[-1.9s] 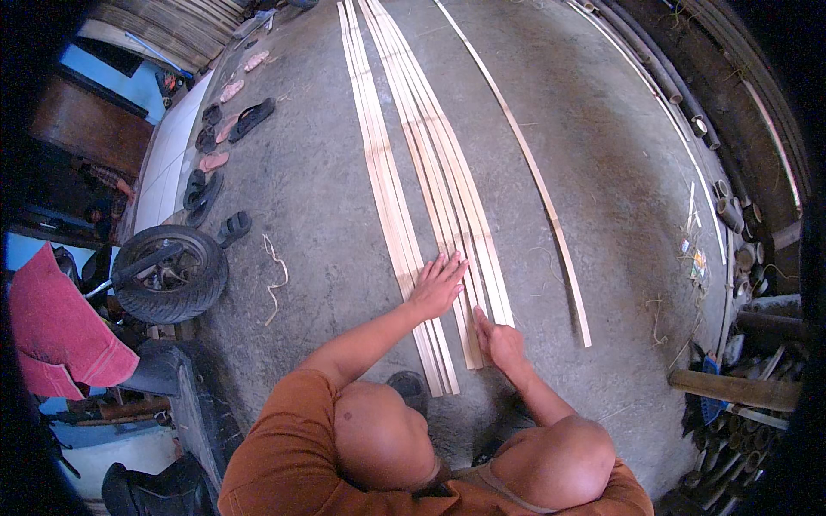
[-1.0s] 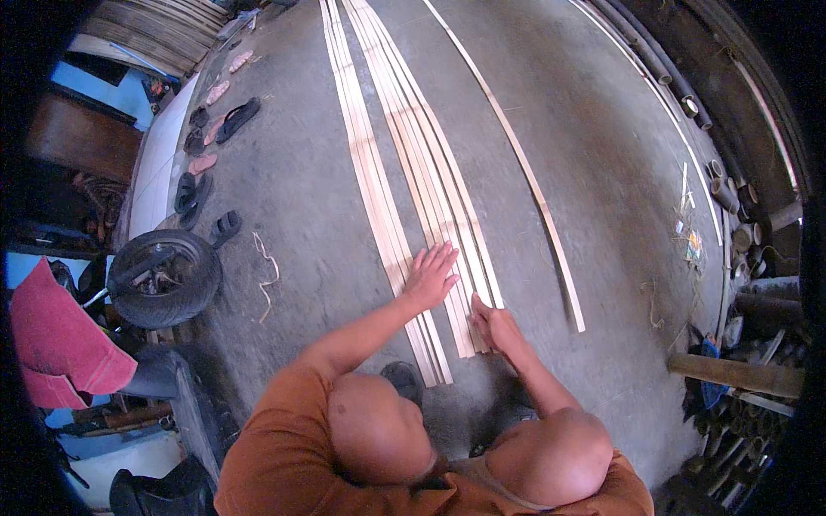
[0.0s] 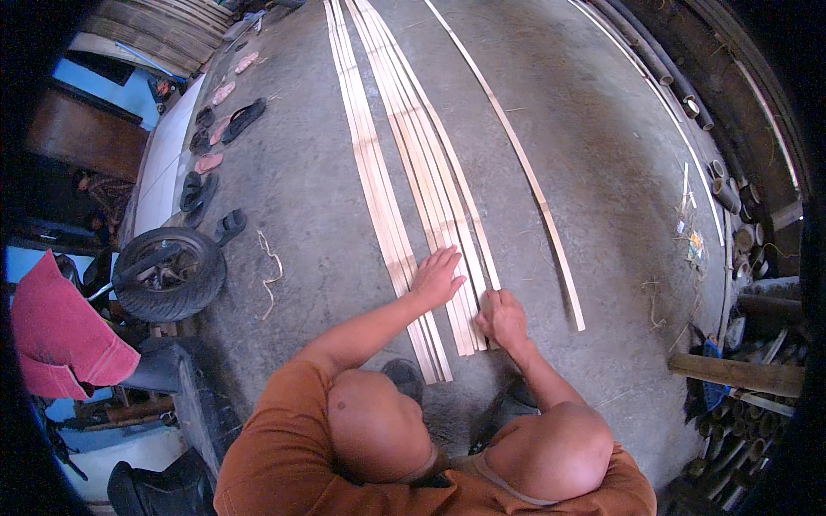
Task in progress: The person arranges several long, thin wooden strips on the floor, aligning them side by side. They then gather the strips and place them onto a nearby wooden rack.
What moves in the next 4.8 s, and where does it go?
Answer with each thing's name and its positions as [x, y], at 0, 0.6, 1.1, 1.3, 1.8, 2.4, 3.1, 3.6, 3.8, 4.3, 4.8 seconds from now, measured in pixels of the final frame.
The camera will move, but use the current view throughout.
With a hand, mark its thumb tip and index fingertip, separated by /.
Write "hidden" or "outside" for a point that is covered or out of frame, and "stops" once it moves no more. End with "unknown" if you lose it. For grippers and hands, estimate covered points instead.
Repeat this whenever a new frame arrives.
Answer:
long pale wooden strip: [519, 150] [519, 150] [519, 150] [519, 150] [519, 150] [520, 153] [456, 151] [413, 148] [386, 154] [377, 153] [376, 153]
long pale wooden strip: [452, 151] [454, 154] [447, 153] [449, 153] [448, 158] [437, 140] stops
right hand: [483, 314]/[490, 299] [497, 303]/[504, 285] [491, 292]/[490, 275] [493, 299]/[492, 282] [488, 301]/[489, 284] [561, 274]/[569, 271] [507, 290]/[511, 274] [473, 307]/[475, 286] [451, 318]/[452, 298] [441, 324]/[445, 303] [444, 328]/[447, 306]

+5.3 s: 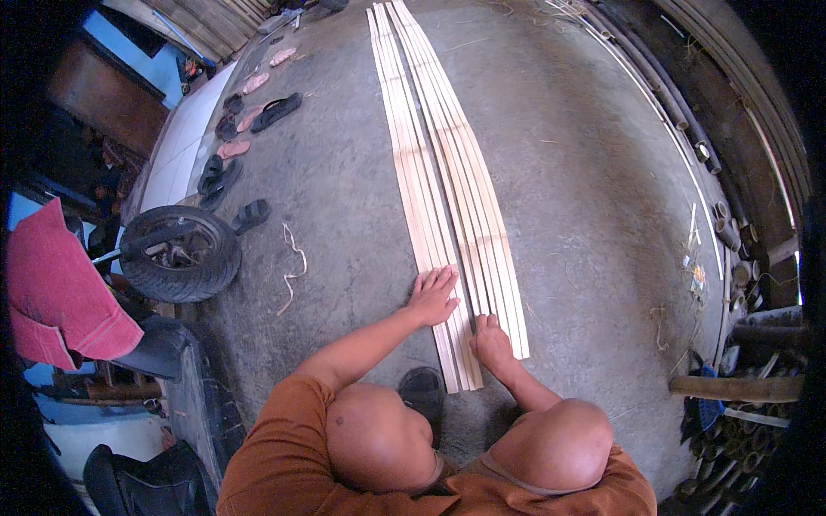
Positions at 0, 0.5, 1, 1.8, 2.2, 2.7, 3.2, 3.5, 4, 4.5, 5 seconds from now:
right hand: [478, 335]/[483, 323] [475, 342]/[480, 323] [474, 353]/[477, 329] [479, 329]/[484, 304] [498, 322]/[504, 306] [517, 315]/[523, 310] [482, 331]/[490, 321] [482, 330]/[490, 320] [481, 329]/[491, 315] [480, 331]/[485, 311] [473, 333]/[488, 322]

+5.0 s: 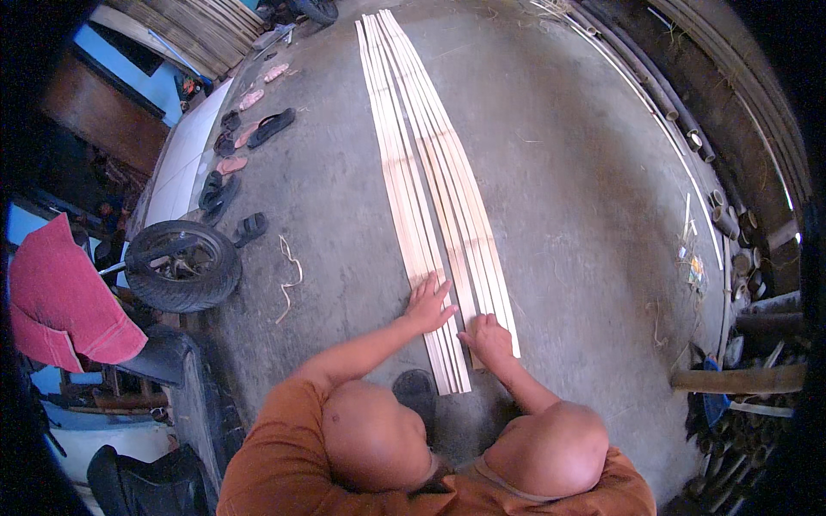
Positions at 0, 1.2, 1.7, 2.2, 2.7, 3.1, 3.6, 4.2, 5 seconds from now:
long tan wooden strip: [431, 165] [501, 163] stops
long pale wooden strip: hidden [445, 167] [444, 162] [426, 165] stops
long pale wooden strip: hidden [454, 165] [454, 165] [454, 165] [454, 165] [454, 165] [459, 168] [437, 168] [434, 168]
left hand: [455, 309]/[447, 280] [475, 287]/[459, 271] [454, 284]/[440, 268] [455, 294]/[439, 276] [450, 292]/[443, 277] [451, 291]/[443, 278] [456, 293]/[445, 276] [460, 312]/[457, 283] [463, 316]/[459, 282]
right hand: [466, 335]/[481, 324] [540, 313]/[548, 305] [482, 326]/[487, 313] [472, 328]/[479, 311] [471, 340]/[472, 321] [469, 344]/[470, 327] [497, 330]/[505, 314] [479, 346]/[484, 332] [490, 338]/[498, 327]

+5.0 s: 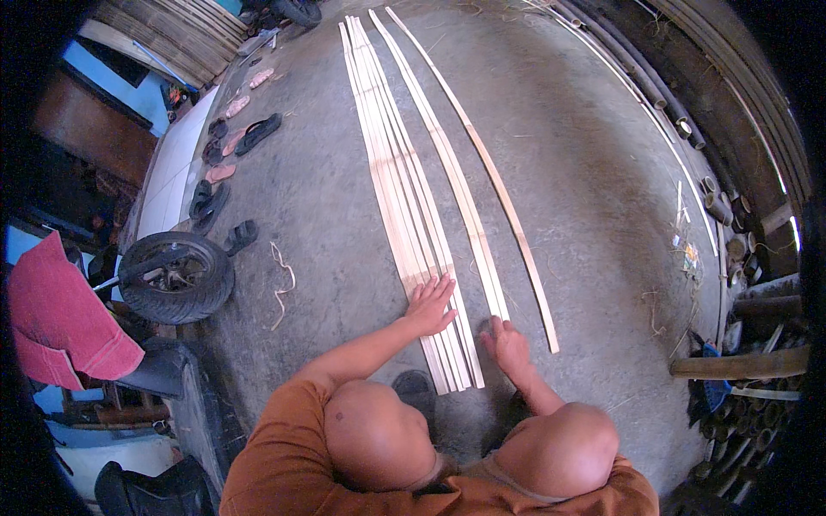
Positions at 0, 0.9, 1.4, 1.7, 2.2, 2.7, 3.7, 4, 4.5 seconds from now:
long pale wooden strip: [456, 164] [456, 164] [456, 164] [456, 164] [465, 164] [454, 166] [439, 173] [438, 169] [445, 169]
long pale wooden strip: [448, 165] [456, 163] [436, 163] [431, 165] [442, 173] stops
right hand: [485, 335]/[493, 324] [496, 323]/[501, 305] [482, 336]/[492, 322] [482, 348]/[490, 334] [504, 322]/[513, 304] [493, 331]/[498, 311] [480, 353]/[480, 336] [481, 353]/[480, 334] [497, 333]/[505, 315]

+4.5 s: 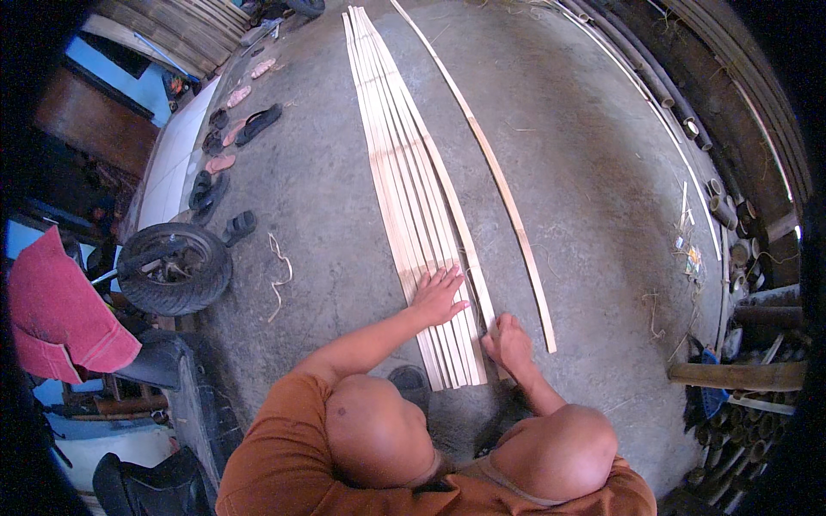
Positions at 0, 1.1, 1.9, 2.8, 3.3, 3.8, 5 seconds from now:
long pale wooden strip: [440, 163] [435, 166] [440, 181] [437, 183] [441, 176] [440, 175] [456, 172]
left hand: [463, 304]/[460, 276] [465, 307]/[456, 275] [466, 327]/[465, 299] [459, 317]/[456, 288] [465, 315]/[460, 287] [465, 315]/[458, 280] unknown
right hand: [492, 330]/[500, 312] [480, 335]/[484, 316] [481, 339]/[484, 315] [473, 338]/[477, 324] [487, 330]/[495, 314] [482, 332]/[486, 317] [500, 327]/[504, 313]

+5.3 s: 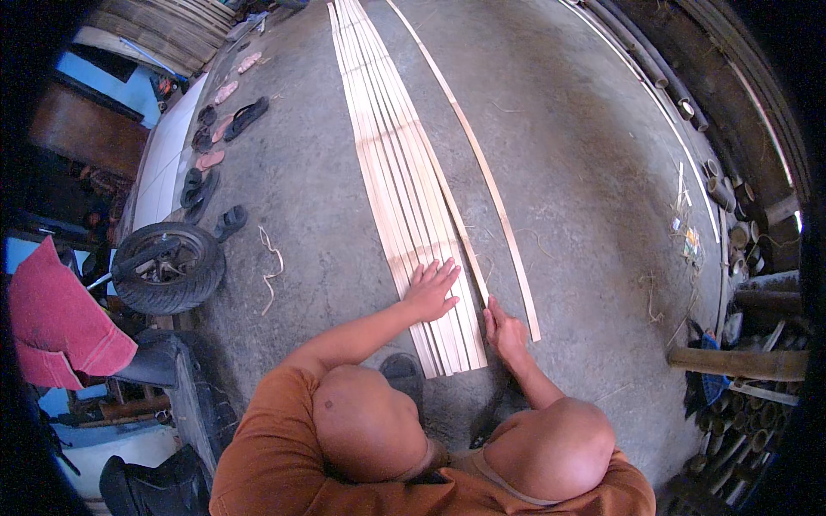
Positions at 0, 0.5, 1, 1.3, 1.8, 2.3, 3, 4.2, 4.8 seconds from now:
long pale wooden strip: [432, 155] [421, 155] [400, 148] [396, 148] [402, 149] [362, 154] [356, 158] stops
long tan wooden strip: [479, 151] [479, 151] [479, 151] [479, 151] [479, 151] [479, 151] [479, 151] [427, 156] [433, 156]
right hand: [487, 314]/[492, 298] [484, 312]/[487, 295] [456, 322]/[460, 304] [451, 325]/[456, 307] [458, 321]/[460, 301] [430, 331]/[435, 316] [438, 321]/[439, 311] [490, 315]/[493, 298] [484, 315]/[486, 297]

